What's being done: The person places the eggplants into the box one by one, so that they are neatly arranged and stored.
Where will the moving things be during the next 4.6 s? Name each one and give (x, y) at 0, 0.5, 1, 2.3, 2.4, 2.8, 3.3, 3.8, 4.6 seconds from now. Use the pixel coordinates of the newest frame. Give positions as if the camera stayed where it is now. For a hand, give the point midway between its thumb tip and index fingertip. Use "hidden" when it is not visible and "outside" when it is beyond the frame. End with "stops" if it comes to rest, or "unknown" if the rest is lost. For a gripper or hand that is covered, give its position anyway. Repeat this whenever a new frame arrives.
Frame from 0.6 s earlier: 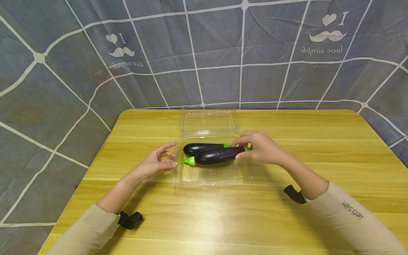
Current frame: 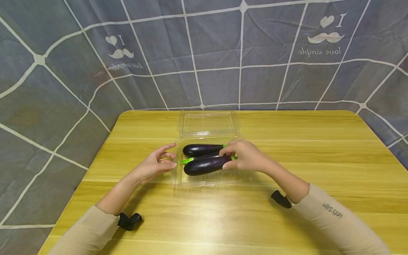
clear plastic box with hinged lid: (210, 152) (210, 152) (210, 152) (210, 152) (210, 152) (210, 152) (210, 152) (209, 151) (208, 142)
right hand: (219, 164) (215, 168) (214, 170) (222, 149) (226, 142) (239, 129) (240, 129) (238, 132) (236, 127)

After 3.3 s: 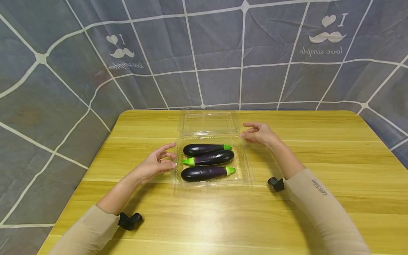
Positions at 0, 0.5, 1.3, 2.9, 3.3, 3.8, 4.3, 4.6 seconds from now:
clear plastic box with hinged lid: (210, 152) (209, 153) (209, 144) (206, 153) stops

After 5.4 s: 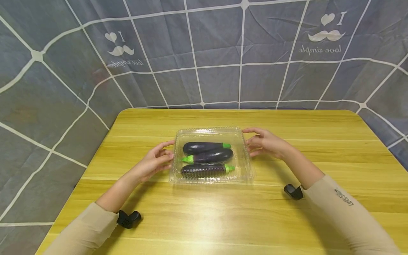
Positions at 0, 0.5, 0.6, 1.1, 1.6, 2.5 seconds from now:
left hand: (172, 149) (171, 151) (171, 151) (171, 150) (169, 158) (171, 161)
right hand: (244, 137) (246, 153) (246, 155) stops

